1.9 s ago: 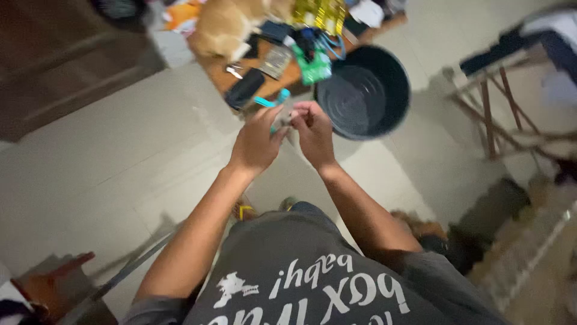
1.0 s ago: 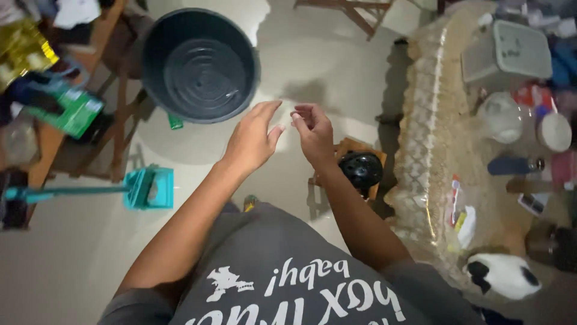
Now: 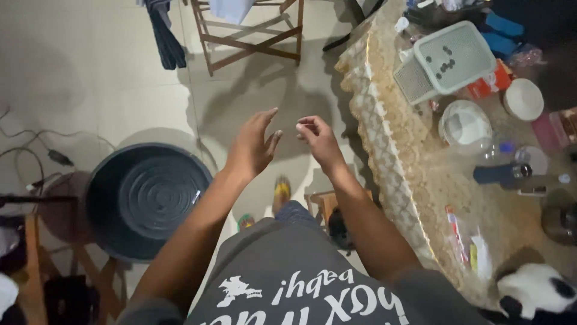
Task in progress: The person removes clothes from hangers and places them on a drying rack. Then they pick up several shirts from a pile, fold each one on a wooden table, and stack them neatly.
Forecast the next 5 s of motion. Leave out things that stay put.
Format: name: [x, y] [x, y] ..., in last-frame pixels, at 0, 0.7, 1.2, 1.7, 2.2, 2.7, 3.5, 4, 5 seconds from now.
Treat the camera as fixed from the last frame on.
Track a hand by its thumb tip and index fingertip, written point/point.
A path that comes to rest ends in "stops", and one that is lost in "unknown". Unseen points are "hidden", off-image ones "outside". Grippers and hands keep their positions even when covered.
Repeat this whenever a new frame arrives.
bunch of clothes on hangers: [194, 16] [194, 16] [194, 16] [194, 16] [186, 3] [187, 15] [189, 1] outside [185, 10]
left hand: [278, 134]/[274, 110] outside outside outside outside outside outside outside outside
right hand: [300, 126]/[298, 123] [313, 20]/[311, 19] outside outside outside outside outside outside outside

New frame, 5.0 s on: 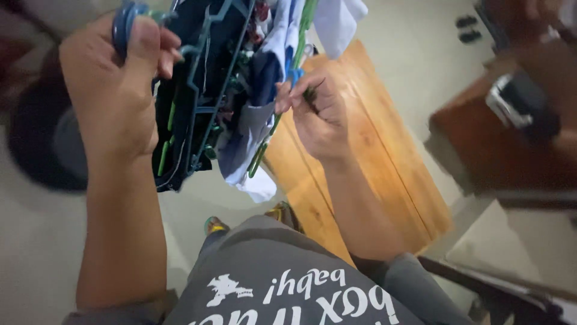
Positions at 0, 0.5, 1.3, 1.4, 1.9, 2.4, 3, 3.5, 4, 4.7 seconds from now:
bunch of clothes on hangers: [234, 95] [91, 160] outside outside outside outside hidden hidden hidden hidden
left hand: [149, 24]/[172, 57] outside unknown
right hand: [292, 99]/[300, 94] [64, 124]/[64, 118] outside outside outside unknown

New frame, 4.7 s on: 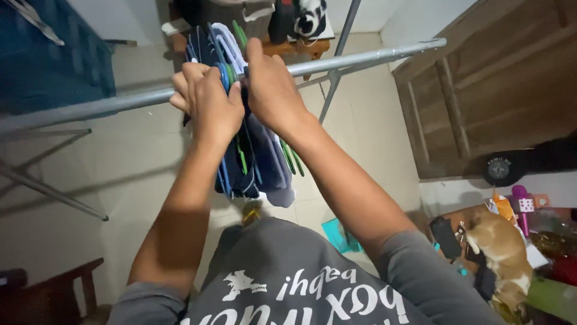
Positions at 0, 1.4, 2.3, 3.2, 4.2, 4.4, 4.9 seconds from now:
bunch of clothes on hangers: [252, 135] [339, 284] hidden hidden hidden hidden hidden
left hand: [239, 89]/[225, 83] outside outside outside outside outside outside
right hand: [247, 78]/[251, 58] outside outside outside outside outside outside

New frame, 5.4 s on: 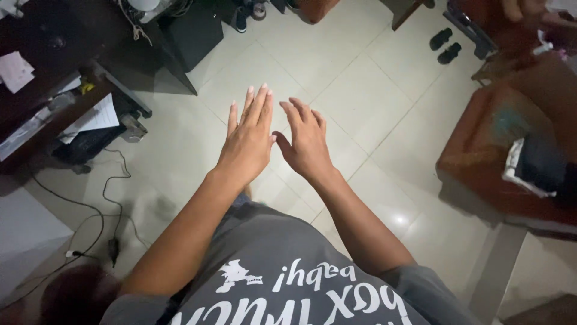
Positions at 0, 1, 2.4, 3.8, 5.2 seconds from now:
left hand: [273, 138]/[269, 95] outside outside outside outside
right hand: [276, 136]/[283, 102] outside outside outside outside

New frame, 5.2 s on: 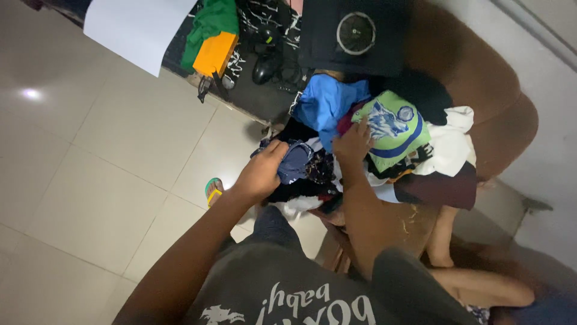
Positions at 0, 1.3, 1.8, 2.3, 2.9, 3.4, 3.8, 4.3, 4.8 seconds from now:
navy patterned garment: [293, 162] [296, 174] [301, 172] [275, 175] [80, 273] outside outside outside outside
light green printed shirt: [392, 129] [292, 144] [300, 140] [283, 136] [134, 249] outside outside outside outside
black and yellow jersey: [406, 164] [396, 138] [383, 136] [325, 128] [122, 216] outside outside outside outside
left hand: [274, 170]/[287, 149] [282, 176]/[297, 156] [281, 172]/[301, 150] [258, 181]/[268, 152] [77, 265]/[40, 257] outside outside outside outside
right hand: [336, 136]/[357, 123] [351, 126]/[362, 120] [377, 125]/[384, 129] [326, 108]/[329, 105] [84, 184]/[97, 186] outside outside outside outside

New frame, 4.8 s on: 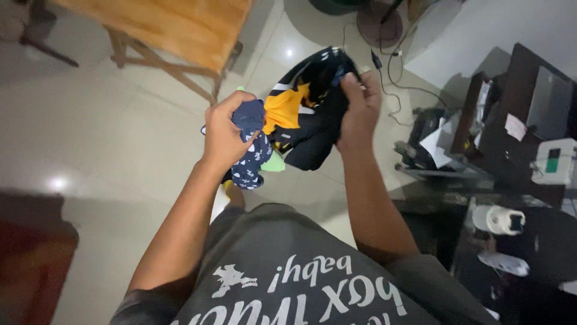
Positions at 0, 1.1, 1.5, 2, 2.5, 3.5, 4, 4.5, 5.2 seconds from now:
navy patterned garment: [248, 143] outside outside outside outside outside outside outside hidden
light green printed shirt: [270, 161] outside outside outside stops
black and yellow jersey: [307, 110] outside outside outside outside outside outside outside outside
left hand: [260, 122]/[257, 105] outside outside outside outside outside outside outside outside
right hand: [347, 78]/[353, 81] outside outside outside outside outside outside outside outside

